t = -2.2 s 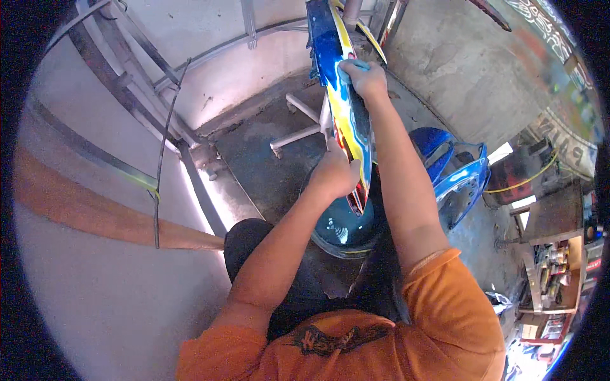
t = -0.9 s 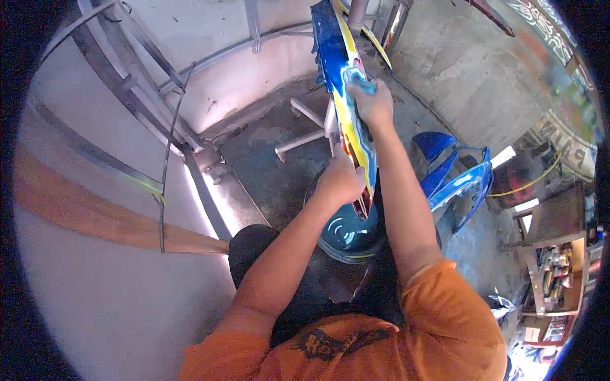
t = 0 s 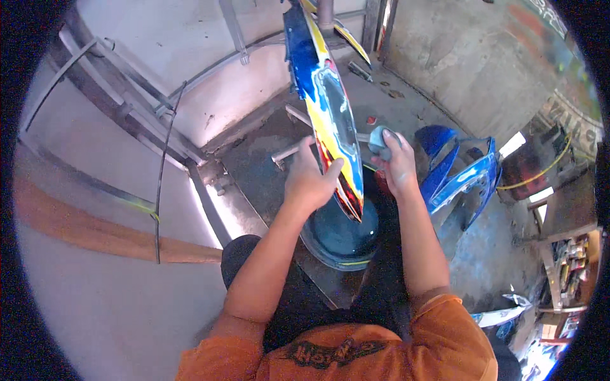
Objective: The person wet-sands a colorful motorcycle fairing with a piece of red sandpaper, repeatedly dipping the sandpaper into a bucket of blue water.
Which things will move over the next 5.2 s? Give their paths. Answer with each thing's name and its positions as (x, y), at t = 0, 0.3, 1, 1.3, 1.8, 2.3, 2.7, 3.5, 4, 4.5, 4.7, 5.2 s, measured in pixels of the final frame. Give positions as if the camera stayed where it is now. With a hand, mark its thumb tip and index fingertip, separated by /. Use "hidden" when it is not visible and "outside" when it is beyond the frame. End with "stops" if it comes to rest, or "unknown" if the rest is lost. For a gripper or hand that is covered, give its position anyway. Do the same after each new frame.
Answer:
red sandpaper disc: (379, 142) (362, 143) (348, 154) (350, 146) (347, 140) (350, 146) (346, 158) (337, 167) (336, 166) (336, 167) (336, 168) (334, 164)
left hand: (339, 162)/(308, 140) (343, 156)/(330, 137) (323, 151)/(322, 144) (324, 153)/(322, 140) (333, 154)/(321, 135) (339, 164)/(333, 138) (336, 153)/(325, 133) (335, 159)/(333, 157) stops
right hand: (385, 132)/(380, 132) (367, 136)/(361, 140) (365, 155)/(357, 140) (366, 151)/(358, 134) (368, 161)/(358, 137) (366, 149)/(376, 126) (362, 156)/(365, 125) (351, 160)/(348, 145) (350, 159)/(350, 154) (350, 160)/(352, 154) stops

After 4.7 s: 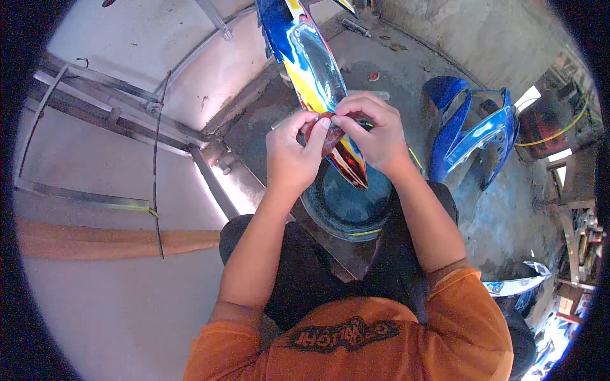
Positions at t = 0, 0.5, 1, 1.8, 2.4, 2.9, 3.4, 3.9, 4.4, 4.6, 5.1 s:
red sandpaper disc: (326, 132) (323, 128) (326, 127) (324, 123) (321, 131) (331, 115) (335, 111) (329, 123) (340, 119) (335, 122) (330, 122)
left hand: (324, 122)/(319, 121) (323, 119)/(319, 117) (329, 120)/(325, 116) (312, 119)/(309, 113) (301, 115)/(300, 105) (309, 116)/(303, 102) (311, 118)/(307, 110) (312, 122)/(317, 118) (322, 129)/(323, 117) (317, 125)/(316, 114) (314, 123)/(310, 113)
right hand: (339, 120)/(343, 114) (336, 123)/(340, 115) (342, 117)/(345, 112) (344, 121)/(337, 105) (332, 132)/(327, 105) (344, 119)/(343, 93) (350, 110)/(355, 82) (344, 117)/(340, 101) (357, 102)/(354, 88) (352, 107)/(349, 95) (341, 133)/(332, 114)

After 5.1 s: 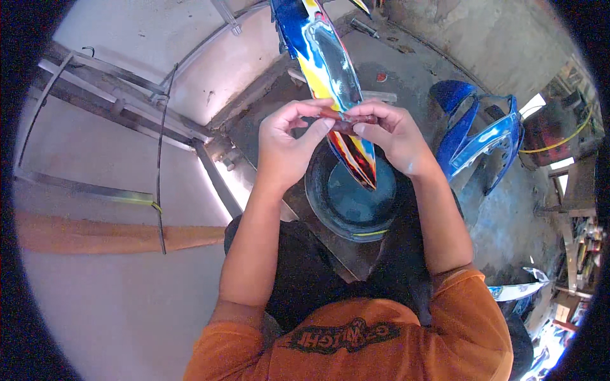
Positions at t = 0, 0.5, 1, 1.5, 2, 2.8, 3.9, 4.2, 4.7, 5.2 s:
blue, yellow and red motorcycle fairing: (328, 69) (328, 69) (328, 69) (328, 69) (328, 69) (326, 59) stops
red sandpaper disc: (343, 121) (348, 119) (351, 121) (353, 121) (382, 108) (338, 22) (344, 43) (347, 44) (363, 60) (343, 22)
left hand: (327, 121)/(324, 111) (329, 118)/(327, 112) (329, 116)/(320, 97) (318, 110)/(321, 105) (337, 106)/(333, 98) (360, 116)/(324, 96) (365, 128)/(320, 96) (360, 132)/(322, 99) (366, 128)/(322, 96) (361, 133)/(321, 98)
right hand: (354, 132)/(345, 113) (348, 134)/(349, 109) (363, 118)/(365, 83) (361, 143)/(351, 105) (381, 101)/(378, 93) (334, 40)/(333, 23) (336, 48)/(345, 50) (337, 52)/(345, 49) (354, 67)/(351, 70) (334, 24)/(338, 26)

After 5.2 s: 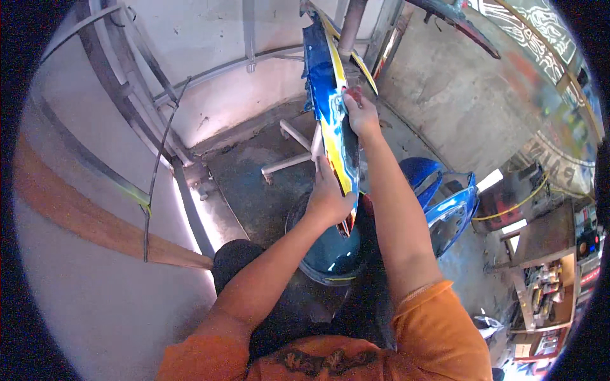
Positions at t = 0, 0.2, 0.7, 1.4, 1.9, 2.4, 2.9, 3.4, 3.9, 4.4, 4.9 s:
blue, yellow and red motorcycle fairing: (335, 122) (336, 119) (335, 119) (332, 118) (338, 126) (340, 125) (340, 129) (339, 125) (336, 125) (339, 131) (347, 160)
red sandpaper disc: (353, 96) (357, 128) (355, 131) (346, 179) (357, 178) (369, 174) (373, 163) (367, 133) (368, 152) (384, 182) (339, 233)
left hand: (348, 193)/(321, 157) (346, 189)/(319, 154) (343, 186)/(325, 158) (335, 179)/(313, 156) (332, 168)/(323, 161) (341, 166)/(333, 156) (342, 172)/(332, 162) (344, 174)/(332, 163) (346, 169)/(335, 160) (353, 167)/(341, 163) (297, 138)/(270, 130)
right hand: (346, 97)/(347, 98) (351, 129)/(349, 128) (347, 135)/(351, 131) (337, 182)/(348, 174) (345, 184)/(357, 174) (357, 183)/(373, 165) (361, 173)/(372, 167) (359, 143)/(365, 135) (353, 153)/(360, 146) (370, 184)/(369, 183) (332, 241)/(332, 228)

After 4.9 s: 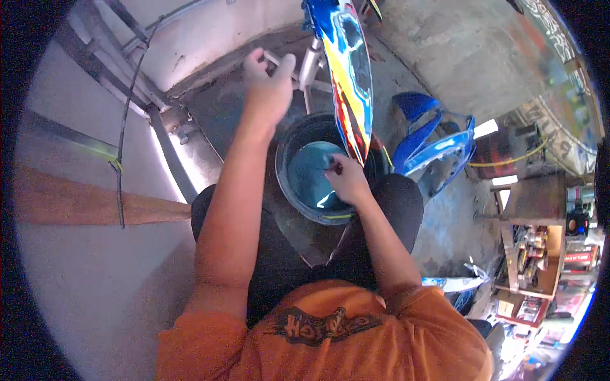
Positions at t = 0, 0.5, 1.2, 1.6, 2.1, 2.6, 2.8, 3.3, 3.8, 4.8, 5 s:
blue, yellow and red motorcycle fairing: (347, 55) (347, 55) (347, 55) (352, 81) (351, 82) (346, 83) (356, 80) (349, 64) (346, 50) stops
red sandpaper disc: (334, 166) (305, 154) hidden hidden hidden hidden hidden hidden hidden hidden hidden
small blue sponge: hidden hidden hidden hidden hidden hidden hidden (302, 159) (378, 37) (365, 108) (375, 122)
left hand: (291, 55)/(258, 51) (299, 59)/(271, 52) (326, 86)/(303, 65) (344, 88)/(321, 66) (336, 79)/(319, 65) (329, 81)/(316, 71) (345, 83)/(335, 73) (300, 61)/(294, 52) (328, 76)/(317, 66) (339, 72)/(335, 69) (343, 78)/(332, 72)
right hand: (327, 175)/(327, 160) (321, 169)/(344, 155) (306, 192)/(307, 186) (309, 201)/(308, 197) (308, 191)/(305, 187) (292, 183)/(292, 180) (296, 184)/(295, 177) (305, 164)/(300, 149) (380, 45)/(374, 27) (363, 108)/(365, 105) (370, 126)/(371, 119)

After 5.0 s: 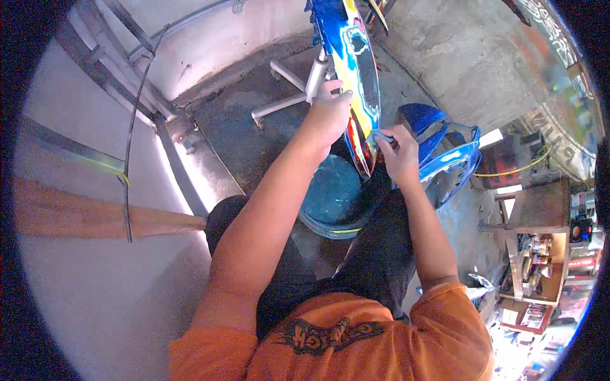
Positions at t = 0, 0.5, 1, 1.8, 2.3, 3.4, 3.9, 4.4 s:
blue, yellow and red motorcycle fairing: (354, 63) (354, 61) (347, 59) stops
small blue sponge: (383, 137) (373, 51) (374, 106) (368, 111) (359, 52) (355, 32) (363, 105) (368, 94)
left hand: (351, 94)/(340, 87) (349, 90)/(342, 85) (351, 99)/(342, 89) (342, 109)/(333, 87) (340, 129)/(331, 101) (342, 129)/(336, 105) (341, 126)/(334, 107) (343, 122)/(337, 103)
right hand: (378, 141)/(379, 134) (369, 52)/(372, 51) (367, 111)/(372, 108) (359, 113)/(366, 102) (349, 50)/(358, 48) (344, 31)/(360, 24) (357, 107)/(366, 106) (364, 106)/(370, 94)

